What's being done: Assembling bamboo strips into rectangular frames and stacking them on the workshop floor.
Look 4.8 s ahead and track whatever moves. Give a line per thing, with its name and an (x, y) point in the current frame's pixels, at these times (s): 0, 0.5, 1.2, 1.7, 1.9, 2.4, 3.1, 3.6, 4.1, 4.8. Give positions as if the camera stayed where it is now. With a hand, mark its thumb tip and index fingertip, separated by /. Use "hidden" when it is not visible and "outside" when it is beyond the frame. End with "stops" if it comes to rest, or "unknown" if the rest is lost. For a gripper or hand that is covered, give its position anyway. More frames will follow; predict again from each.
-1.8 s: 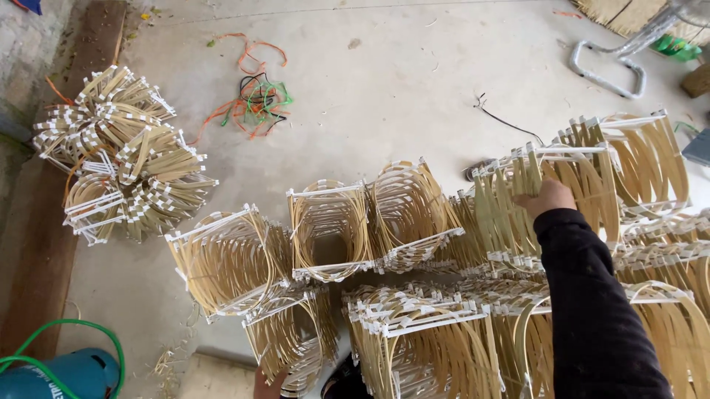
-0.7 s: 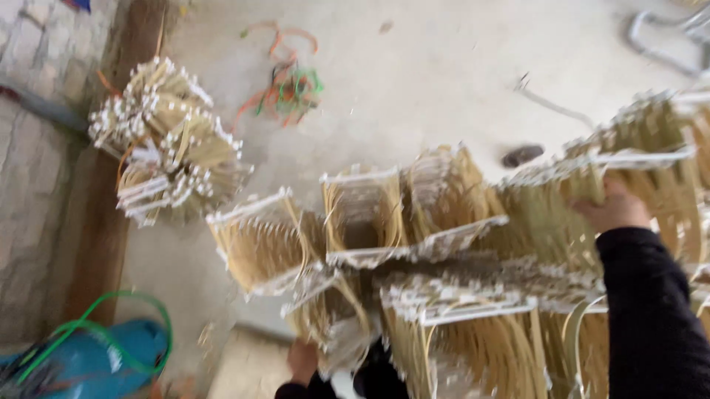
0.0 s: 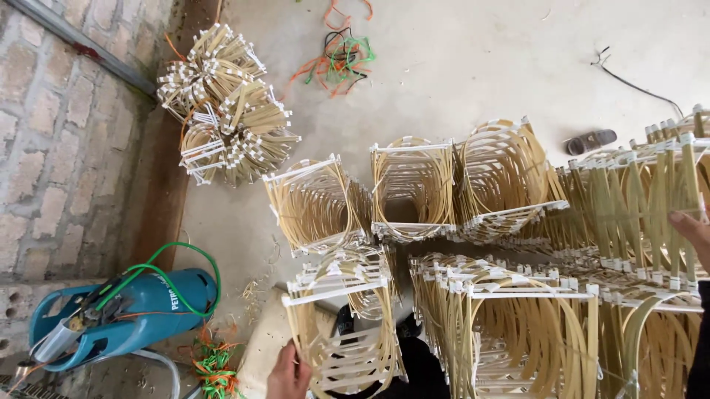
bunch of bamboo frames with white joints: (342, 332) (360, 215) (547, 142) (597, 142) (584, 146) (560, 162) (546, 158) (542, 153) (526, 148) (551, 140)
bunch of bamboo frames with white joints: (368, 290) (368, 290) (368, 290) (368, 290) (368, 290) (368, 290) (368, 290) (368, 290) (355, 303) (348, 322)
left hand: (304, 359)/(298, 336) (291, 235)/(297, 228) (482, 137)/(479, 153) (533, 92)/(543, 79) (586, 82)/(593, 80) (599, 92)/(655, 70) (334, 305)/(327, 298) (337, 308)/(322, 298) (344, 303)/(318, 295) (327, 341)/(321, 335)
right hand: (671, 212)/(670, 206) outside outside outside (573, 266)/(574, 207) (508, 219)/(505, 209) (515, 222)/(515, 208) (527, 225)/(531, 212) (539, 236)/(536, 213) (550, 226)/(546, 208)

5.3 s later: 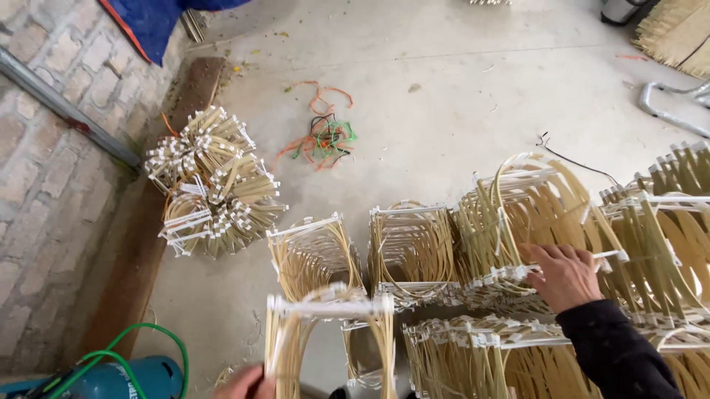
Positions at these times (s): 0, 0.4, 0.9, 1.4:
bunch of bamboo frames with white joints: (358, 335) (387, 255) (402, 207) (431, 213)

